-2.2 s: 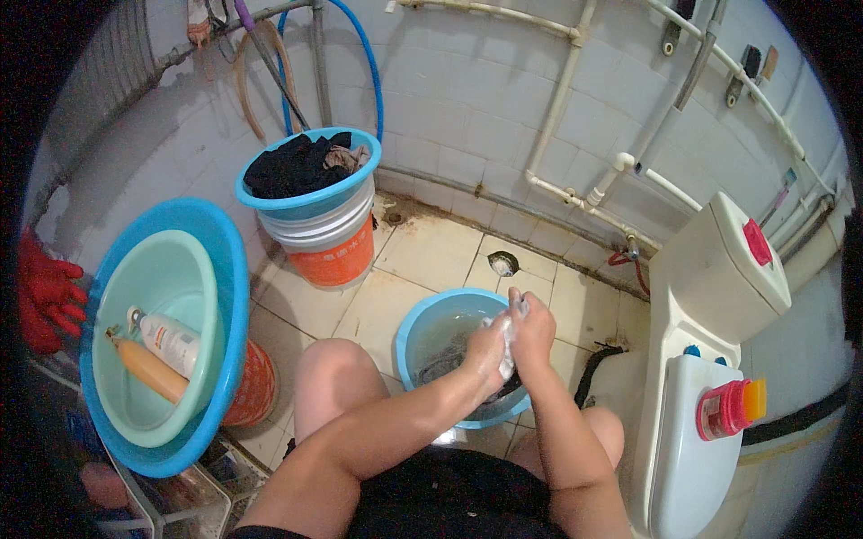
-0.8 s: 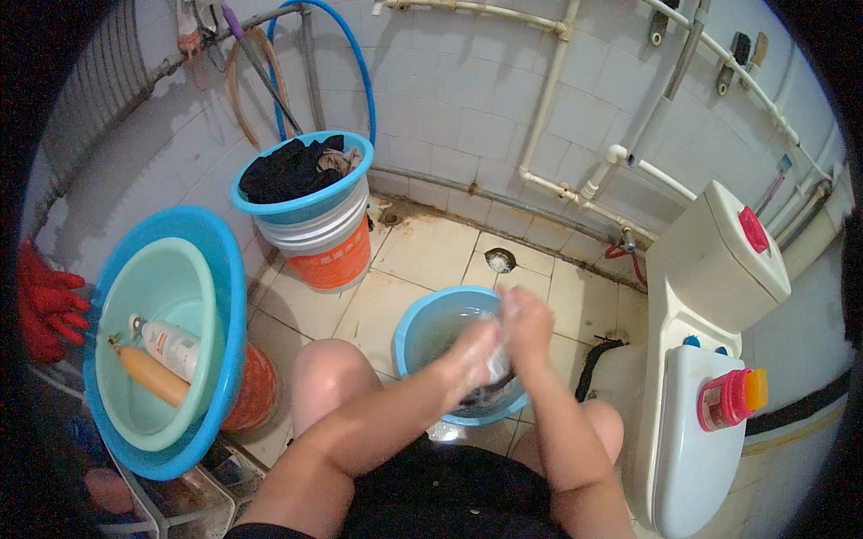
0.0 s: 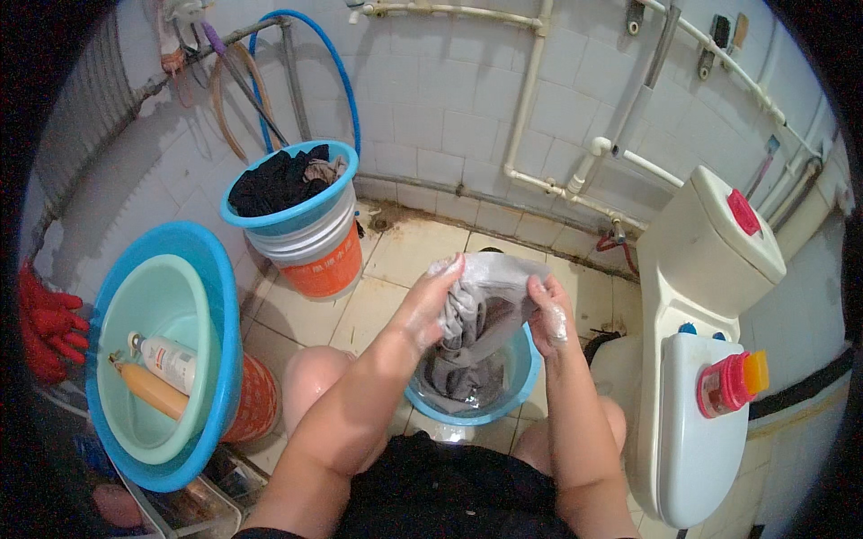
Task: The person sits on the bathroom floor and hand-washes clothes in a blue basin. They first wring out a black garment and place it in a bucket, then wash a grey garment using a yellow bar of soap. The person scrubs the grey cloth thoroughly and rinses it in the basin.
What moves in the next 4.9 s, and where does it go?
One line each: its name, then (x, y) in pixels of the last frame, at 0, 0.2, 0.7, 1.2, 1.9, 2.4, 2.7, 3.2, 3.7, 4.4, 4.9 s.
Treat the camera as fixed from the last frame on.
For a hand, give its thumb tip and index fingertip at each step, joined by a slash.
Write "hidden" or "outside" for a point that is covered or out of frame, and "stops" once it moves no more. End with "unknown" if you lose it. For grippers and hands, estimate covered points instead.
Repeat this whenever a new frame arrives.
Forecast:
grey garment: (475, 330) (469, 347) (476, 354) (462, 348) (485, 344) (490, 328) (491, 354) (490, 349) (490, 346) (462, 347) (488, 366)
left hand: (460, 257)/(479, 267) (466, 267)/(477, 282) (486, 270)/(504, 292) (457, 273)/(472, 293) (504, 300)/(495, 303) (476, 264)/(480, 260) (479, 291)/(491, 293) (490, 284)/(505, 299) (492, 315)/(476, 305) (469, 280)/(479, 282) (532, 317)/(523, 315)
right hand: (527, 279)/(520, 276) (492, 304)/(489, 303) (486, 305)/(484, 295) (464, 321)/(478, 320) (532, 283)/(528, 285) (555, 279)/(549, 282) (469, 311)/(489, 312) (498, 290)/(489, 294) (529, 290)/(536, 287) (472, 341)/(471, 330) (522, 290)/(528, 299)

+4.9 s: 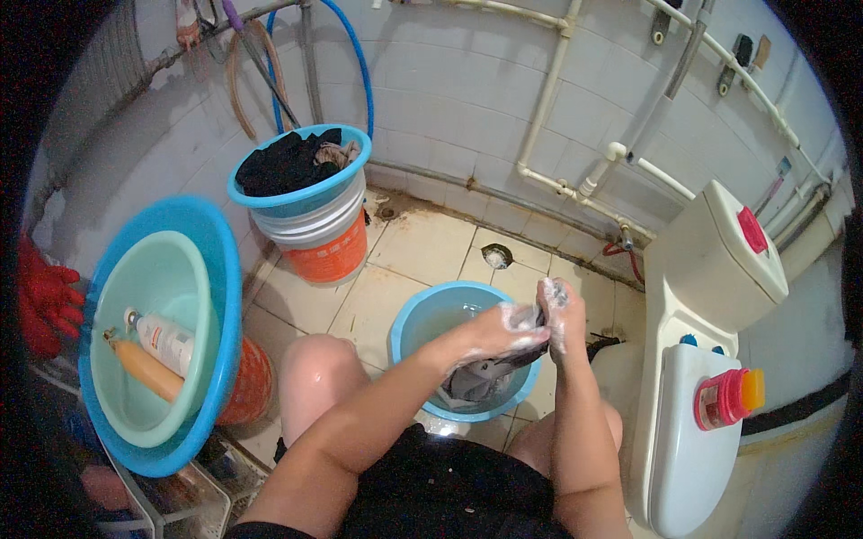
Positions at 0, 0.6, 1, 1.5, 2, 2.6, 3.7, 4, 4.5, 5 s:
grey garment: (494, 364) (496, 332) (492, 355) (452, 333) (501, 346) (463, 322) (509, 325) (479, 347) (492, 342) (488, 348)
left hand: (542, 318)/(532, 314) (488, 267)/(501, 278) (498, 296)/(511, 303) (481, 287)/(485, 305) (492, 285)/(521, 300) (408, 223)/(448, 237) (472, 258)/(484, 263) (485, 282)/(506, 280) (491, 298)/(507, 291) (487, 309)/(501, 310)
right hand: (533, 290)/(538, 299) (526, 297)/(531, 290) (489, 313)/(498, 313) (465, 341)/(469, 325) (509, 292)/(513, 293) (482, 351)/(469, 335) (580, 300)/(565, 288) (486, 316)/(495, 283) (493, 301)/(506, 271) (509, 298)/(512, 282)

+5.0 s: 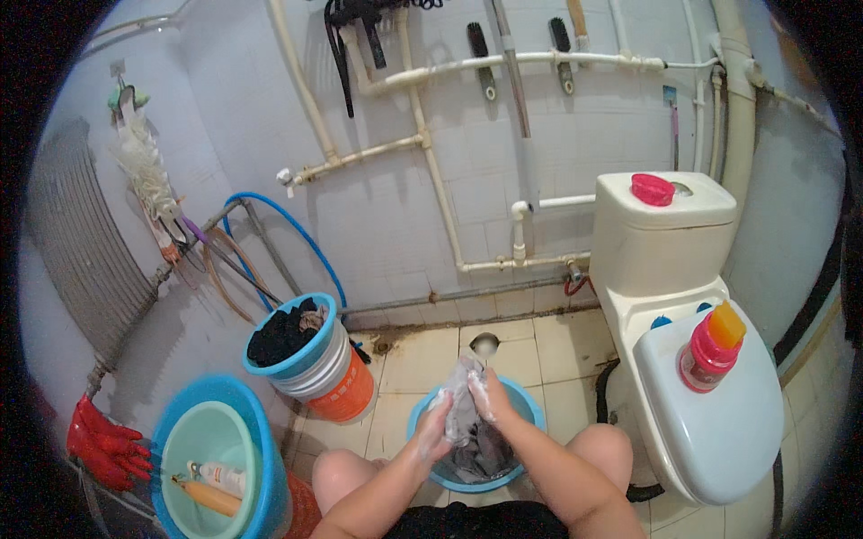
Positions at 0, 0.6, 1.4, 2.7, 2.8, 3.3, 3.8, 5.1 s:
grey garment: (469, 420) (489, 415) (462, 407) (486, 396) (484, 396) (482, 400) (481, 398) (466, 397)
left hand: (450, 392)/(468, 388) (468, 422)/(470, 408) (446, 377)/(465, 374) (442, 366)/(453, 366) (438, 368)/(448, 366) (434, 370)/(441, 363) (438, 376)/(447, 370) (450, 369)/(461, 370)
right hand: (469, 377)/(471, 363) (498, 368)/(499, 354) (443, 420)/(435, 396) (530, 366)/(511, 374) (528, 366)/(510, 374) (527, 366)/(512, 372) (520, 369)/(509, 374) (486, 371)/(483, 369)

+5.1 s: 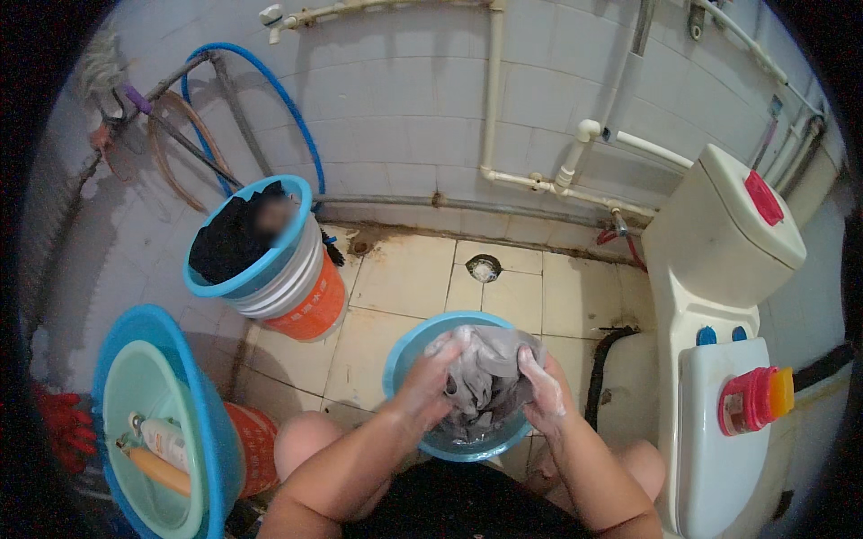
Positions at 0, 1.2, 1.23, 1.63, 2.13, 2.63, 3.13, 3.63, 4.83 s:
grey garment: (483, 377) (470, 369) (470, 369) (503, 380) (504, 384) (481, 408) (480, 412) (516, 388) (482, 397)
left hand: (468, 334)/(481, 336) (415, 305)/(467, 320) (419, 305)/(471, 321) (481, 331)/(504, 346) (486, 339)/(501, 346) (487, 362)/(505, 362) (479, 356)/(496, 354) (504, 367)/(515, 375) (451, 332)/(468, 338)
right hand: (519, 349)/(509, 338) (509, 366)/(495, 359) (514, 363)/(499, 354) (527, 352)/(527, 347) (532, 359)/(525, 341) (492, 376)/(497, 336) (475, 394)/(481, 350) (574, 327)/(543, 336) (501, 391)/(501, 374)

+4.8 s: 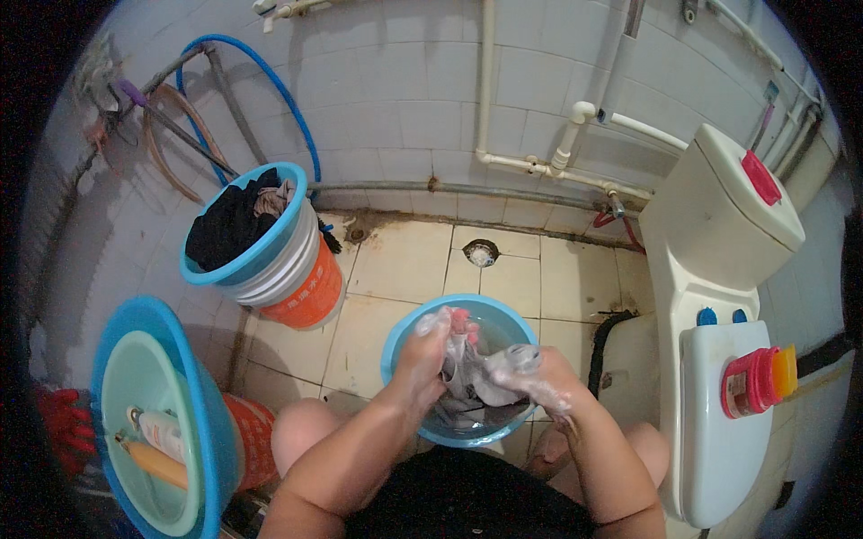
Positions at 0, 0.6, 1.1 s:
grey garment: (480, 377) (508, 368) (507, 368)
left hand: (447, 312)/(464, 318) (491, 350)/(492, 339) (492, 338)/(497, 336)
right hand: (499, 370)/(499, 354) (562, 319)/(551, 327) (553, 325)/(540, 333)

